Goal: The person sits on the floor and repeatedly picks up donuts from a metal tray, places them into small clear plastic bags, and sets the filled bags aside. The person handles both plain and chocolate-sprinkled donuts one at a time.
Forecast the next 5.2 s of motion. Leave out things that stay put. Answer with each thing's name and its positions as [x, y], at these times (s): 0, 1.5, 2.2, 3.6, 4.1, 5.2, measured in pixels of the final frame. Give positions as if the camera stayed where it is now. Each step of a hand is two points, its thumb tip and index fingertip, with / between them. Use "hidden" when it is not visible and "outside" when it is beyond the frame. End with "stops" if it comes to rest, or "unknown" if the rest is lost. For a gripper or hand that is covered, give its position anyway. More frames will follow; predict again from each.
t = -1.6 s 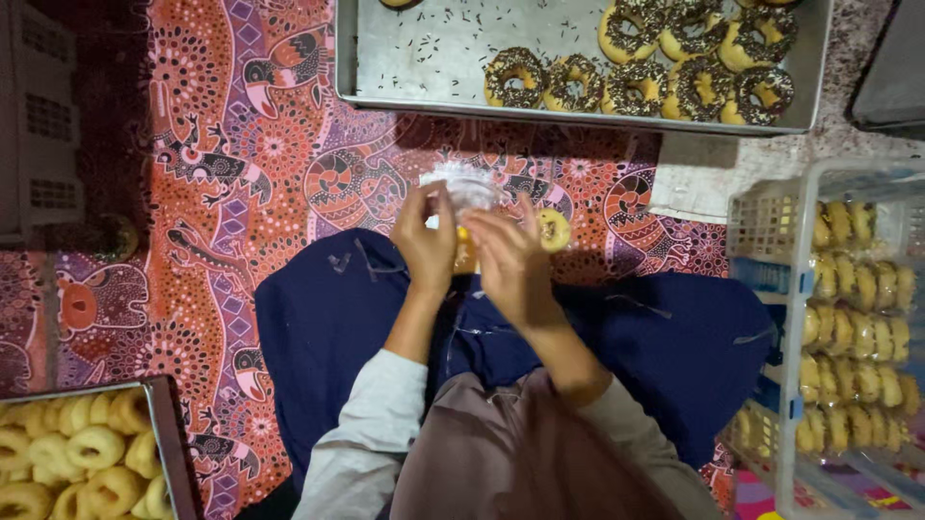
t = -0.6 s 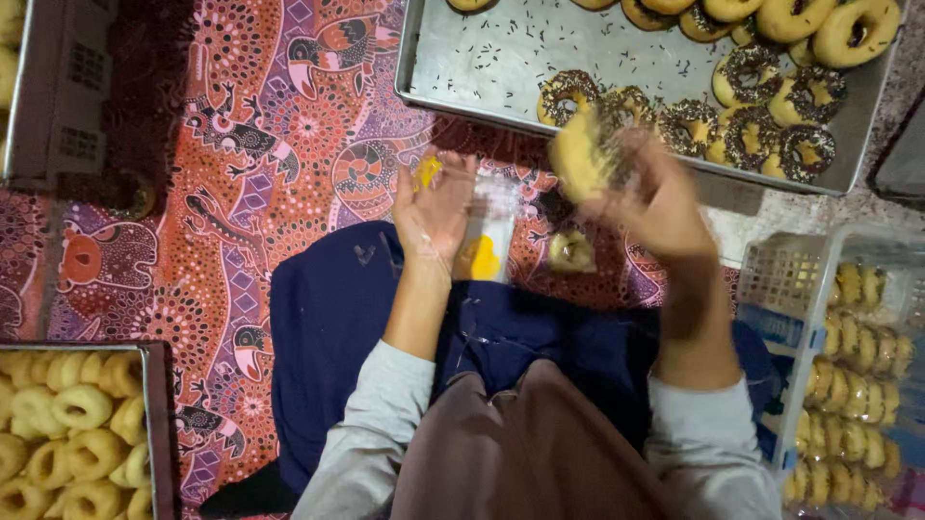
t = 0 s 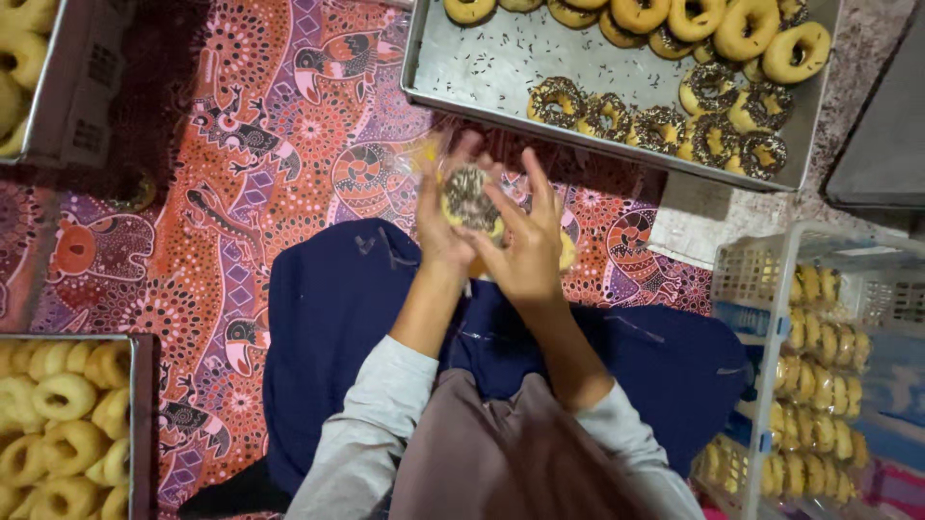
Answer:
clear plastic bag with yellow logo: [451, 181] [385, 328] [397, 292] [560, 246] [567, 255] [567, 255]
chocolate-sprinkled donut: [471, 199] [376, 340] [385, 309] [563, 245] [569, 255] [569, 255]
clear plastic bag with yellow logo: hidden hidden hidden [481, 231] [481, 219] [447, 169]
left hand: [435, 166]/[473, 141] [358, 310]/[363, 300] [353, 308]/[360, 297] [473, 229]/[474, 214] [485, 217]/[486, 209] [438, 149]/[429, 136]
right hand: [472, 231]/[494, 183] [370, 319]/[349, 297] [426, 260]/[421, 226] [580, 228]/[594, 216] [507, 201]/[522, 183] [544, 153]/[543, 139]

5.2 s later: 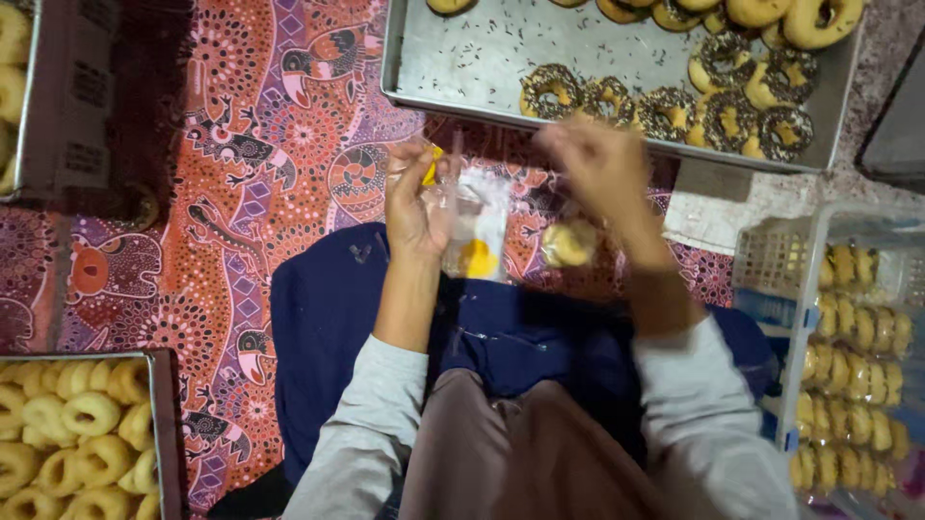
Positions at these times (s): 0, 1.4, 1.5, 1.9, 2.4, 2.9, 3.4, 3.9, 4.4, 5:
clear plastic bag with yellow logo: [441, 176] [413, 319] [383, 347] [363, 342] [379, 333] [364, 349] [366, 335] [352, 304] [558, 263] [577, 256]
chocolate-sprinkled donut: [551, 92] [392, 340] [379, 360] [359, 367] [367, 350] [359, 358] [364, 358] [349, 307] [558, 264] [580, 256]
left hand: [430, 157]/[420, 144] [397, 327]/[385, 316] [361, 335]/[357, 327] [346, 322]/[352, 311] [345, 335]/[353, 322] [345, 332]/[352, 318] [304, 331]/[319, 310] [316, 335]/[323, 342] [504, 261]/[500, 258] [561, 253]/[561, 248]
right hand: [540, 155]/[539, 140] [420, 312]/[410, 293] [401, 328]/[396, 315] [369, 341]/[366, 330] [381, 286]/[362, 249] [362, 317]/[334, 287] [394, 334]/[379, 314] [384, 308]/[392, 314] [553, 269]/[558, 253] [577, 246]/[581, 232]

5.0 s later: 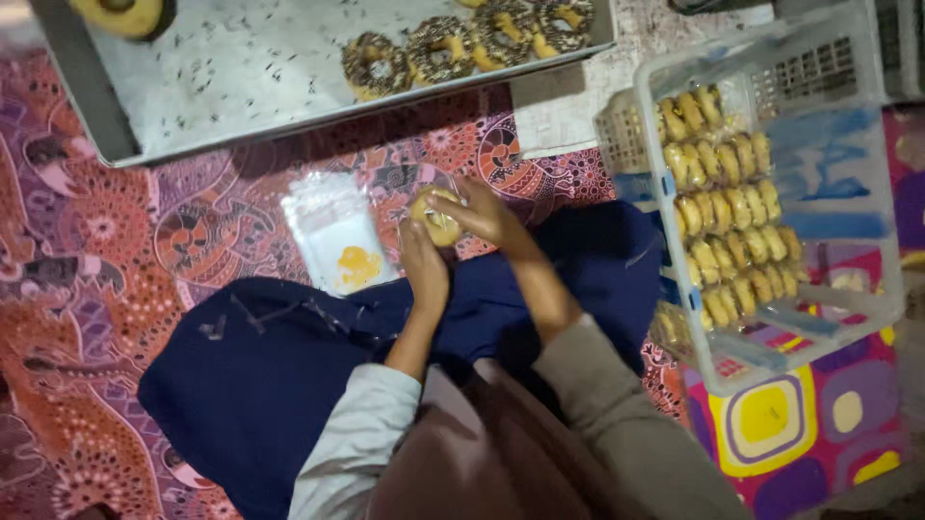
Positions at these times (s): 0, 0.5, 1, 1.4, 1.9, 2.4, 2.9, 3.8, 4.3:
clear plastic bag with yellow logo: [335, 235] [335, 235] [327, 235] [341, 245] [403, 174] [395, 229] [356, 235] [177, 195] [214, 173]
chocolate-sprinkled donut: [123, 13] [123, 13] [123, 13] [123, 13] [123, 13] [123, 13] [123, 13] [131, 86] [177, 205]
left hand: [416, 219]/[420, 212] [304, 197]/[290, 189] [318, 223]/[316, 213] [337, 230]/[307, 207] [302, 193]/[294, 181] [376, 196]/[380, 193] [322, 212]/[318, 201] [76, 208]/[91, 198] [157, 233]/[174, 180]
right hand: [431, 204]/[435, 184] [701, 151]/[730, 112] [696, 138]/[715, 98] [351, 219]/[346, 209] [423, 150]/[441, 129] [391, 198]/[388, 193] [355, 226]/[331, 211] [128, 120]/[108, 24] [217, 247]/[177, 177]

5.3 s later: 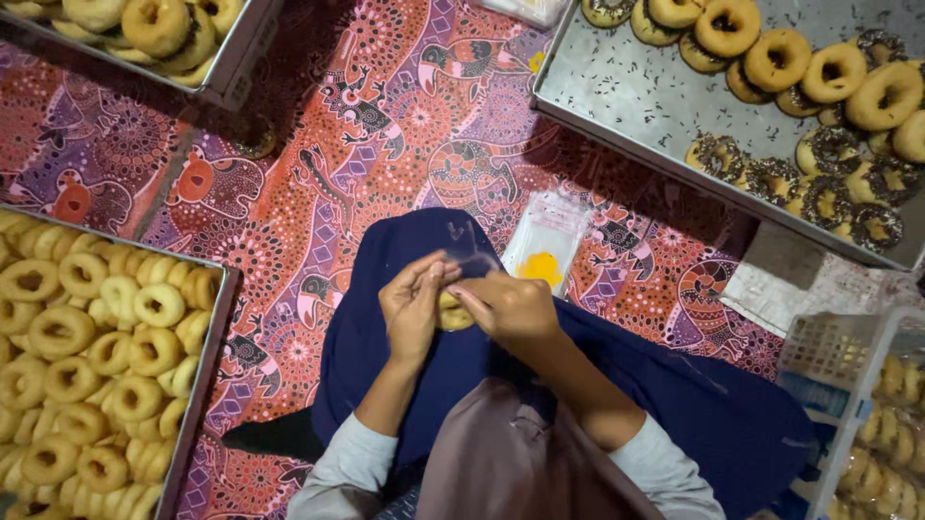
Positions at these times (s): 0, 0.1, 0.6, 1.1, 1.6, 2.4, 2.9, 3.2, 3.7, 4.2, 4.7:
clear plastic bag with yellow logo: [462, 289] [457, 295] [474, 261] [467, 259] [564, 251] hidden hidden [640, 247] stops
chocolate-sprinkled donut: [455, 308] [456, 300] [479, 273] [469, 258] [563, 250] hidden hidden [640, 247] stops
clear plastic bag with yellow logo: hidden hidden hidden hidden [554, 209] [596, 196] [624, 200] [780, 90] [669, 78] [621, 83] [614, 188]
left hand: [436, 268]/[442, 256] [441, 268]/[447, 261] [462, 272]/[452, 254] [429, 267]/[432, 271] [550, 251]/[546, 244] [578, 177]/[584, 157] [586, 151]/[579, 148] [604, 145]/[608, 127] [580, 136]/[583, 135] [599, 106]/[584, 92] [613, 167]/[607, 141]
right hand: [458, 288]/[457, 281] [459, 287]/[450, 268] [481, 298]/[484, 250] [506, 254]/[493, 255] [573, 243]/[580, 223] [622, 219]/[632, 201] [655, 187]/[644, 184] [687, 155]/[683, 137] [668, 112]/[691, 74] [643, 42]/[646, 39] [648, 164]/[650, 159]

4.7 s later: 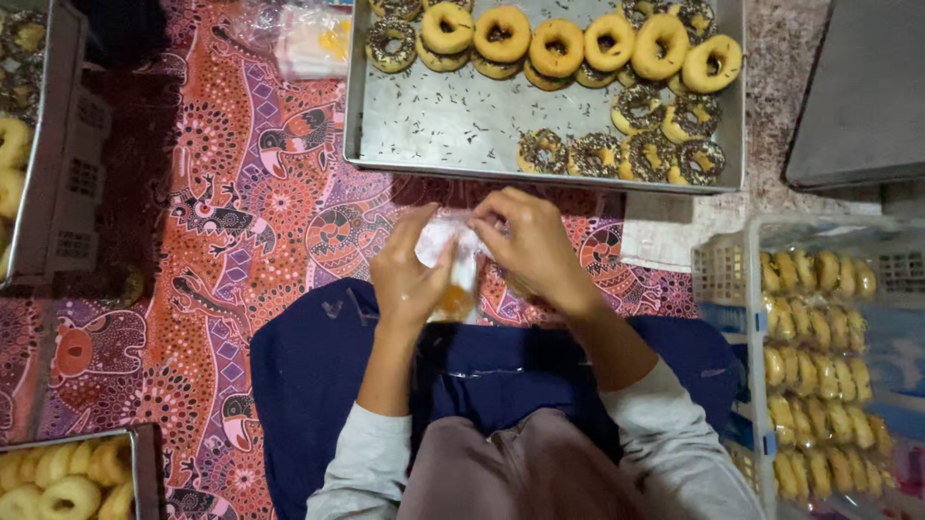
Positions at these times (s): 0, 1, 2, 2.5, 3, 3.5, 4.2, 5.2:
clear plastic bag with yellow logo: [454, 253] [495, 265] [426, 233] [443, 233] [439, 281] [382, 379] [386, 395] [347, 340]
chocolate-sprinkled donut: [542, 153] [542, 153] [544, 156] [482, 256] [443, 296] [385, 391] [384, 401] [348, 342]
left hand: [450, 228]/[434, 207] [471, 258]/[474, 248] [384, 208]/[411, 209] [384, 211]/[407, 191] [480, 349]/[455, 302] [344, 399]/[352, 391] [358, 388]/[359, 374] [308, 396]/[315, 398]
right hand: [473, 221]/[476, 213] [508, 245]/[503, 240] [570, 173]/[538, 120] [482, 279]/[491, 234] [461, 289]/[456, 259] [435, 334]/[423, 328] [355, 386]/[326, 370] [382, 345]/[382, 349]

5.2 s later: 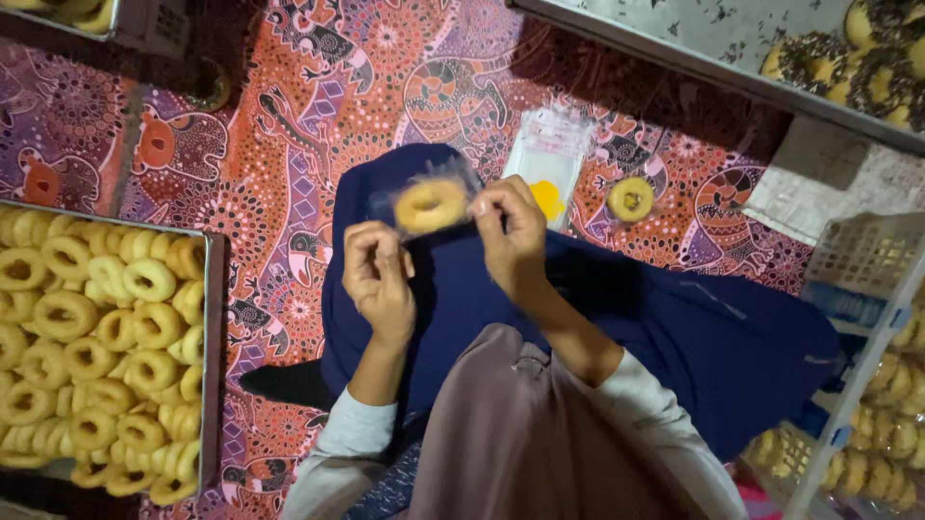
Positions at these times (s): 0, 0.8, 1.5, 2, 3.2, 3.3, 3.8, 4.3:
clear plastic bag with yellow logo: [428, 202] [621, 205] [615, 213] stops
chocolate-sprinkled donut: [429, 204] [621, 205] [615, 213] stops
clear plastic bag with yellow logo: hidden [544, 169] [626, 127] [560, 128] [508, 183] [479, 203] [412, 262] [417, 240]
chocolate-sprinkled donut: [804, 64] [804, 64] [804, 64] [804, 64] [505, 198] [486, 213] [383, 292] [400, 274]
left hand: [392, 238]/[398, 242] [543, 181]/[548, 168] [620, 182]/[604, 119] [552, 80]/[561, 74] [509, 222]/[509, 205] [463, 235]/[463, 223] [395, 237]/[403, 228] [377, 237]/[383, 222]
right hand: [479, 207]/[478, 213] [635, 183]/[670, 161] [627, 170]/[631, 143] [788, 114]/[792, 40] [542, 201]/[539, 169] [502, 215]/[504, 188] [393, 264]/[375, 242] [494, 223]/[494, 195]

